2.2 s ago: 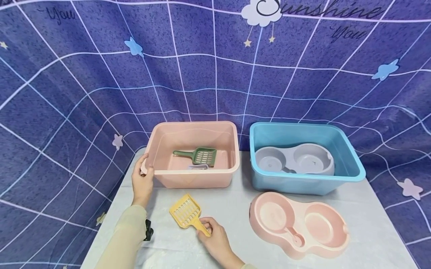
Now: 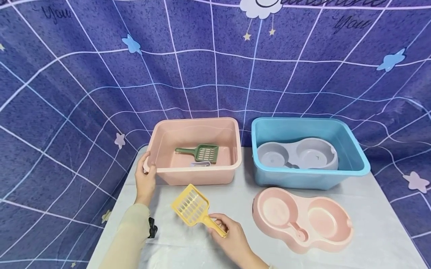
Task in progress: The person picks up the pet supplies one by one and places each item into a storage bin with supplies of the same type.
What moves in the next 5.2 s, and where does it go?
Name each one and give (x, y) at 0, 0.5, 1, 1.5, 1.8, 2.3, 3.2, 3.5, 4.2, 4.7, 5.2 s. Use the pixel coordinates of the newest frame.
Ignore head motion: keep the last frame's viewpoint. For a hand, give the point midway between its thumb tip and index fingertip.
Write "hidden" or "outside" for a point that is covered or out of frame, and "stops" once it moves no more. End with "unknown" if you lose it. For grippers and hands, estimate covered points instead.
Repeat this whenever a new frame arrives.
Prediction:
yellow litter scoop: (194, 208) (193, 205) (195, 201) (195, 196) (195, 193) (195, 189) (196, 180) (195, 177) (200, 166) (201, 161) (199, 158)
right hand: (203, 223) (204, 223) (205, 217) (206, 214) (205, 211) (206, 207) (207, 198) (206, 195) (210, 185) (211, 178) (209, 174)

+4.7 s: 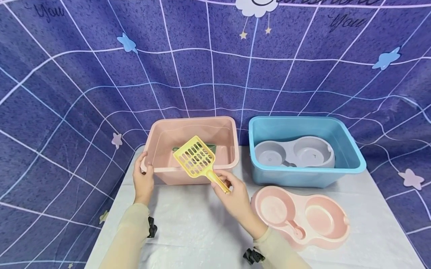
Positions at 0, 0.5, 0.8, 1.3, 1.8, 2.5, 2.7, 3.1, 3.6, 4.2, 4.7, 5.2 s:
yellow litter scoop: (198, 161) (196, 157) (195, 155) (194, 151) (194, 146) (195, 143) (196, 142) (196, 140) (194, 139) (193, 137) (195, 136) (197, 134)
right hand: (208, 178) (206, 174) (205, 172) (204, 167) (204, 162) (205, 158) (205, 157) (205, 154) (203, 152) (202, 148) (203, 147) (205, 144)

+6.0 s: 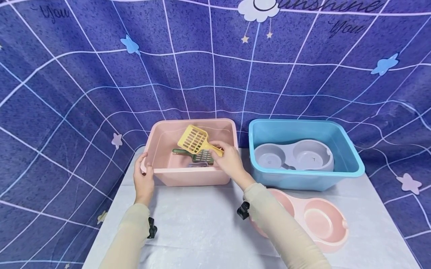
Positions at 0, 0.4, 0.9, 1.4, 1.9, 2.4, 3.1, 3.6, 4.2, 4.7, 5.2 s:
yellow litter scoop: (196, 141) (196, 144) (198, 158) (196, 162) stops
right hand: (205, 147) (205, 148) (205, 149) (206, 148) (207, 147) (208, 150) (209, 155) (216, 156) (226, 158) (237, 158) (248, 158)

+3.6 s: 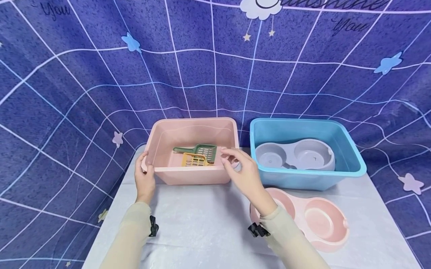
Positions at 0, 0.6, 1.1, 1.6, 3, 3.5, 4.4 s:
right hand: (217, 155) (227, 157) (238, 158) (250, 157) (283, 154) (291, 154) (306, 157)

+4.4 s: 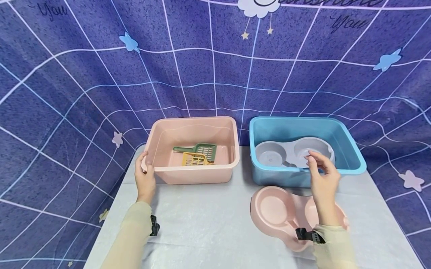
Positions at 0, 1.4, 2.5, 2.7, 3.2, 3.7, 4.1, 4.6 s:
right hand: (306, 155) (332, 160) (355, 164) (359, 165) (367, 167) (370, 166) (367, 164) (364, 161)

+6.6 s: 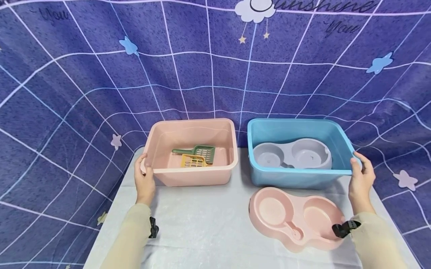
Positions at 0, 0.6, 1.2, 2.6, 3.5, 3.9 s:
left hand: (143, 160) (142, 158) (142, 158) (145, 182) (179, 191) (191, 192)

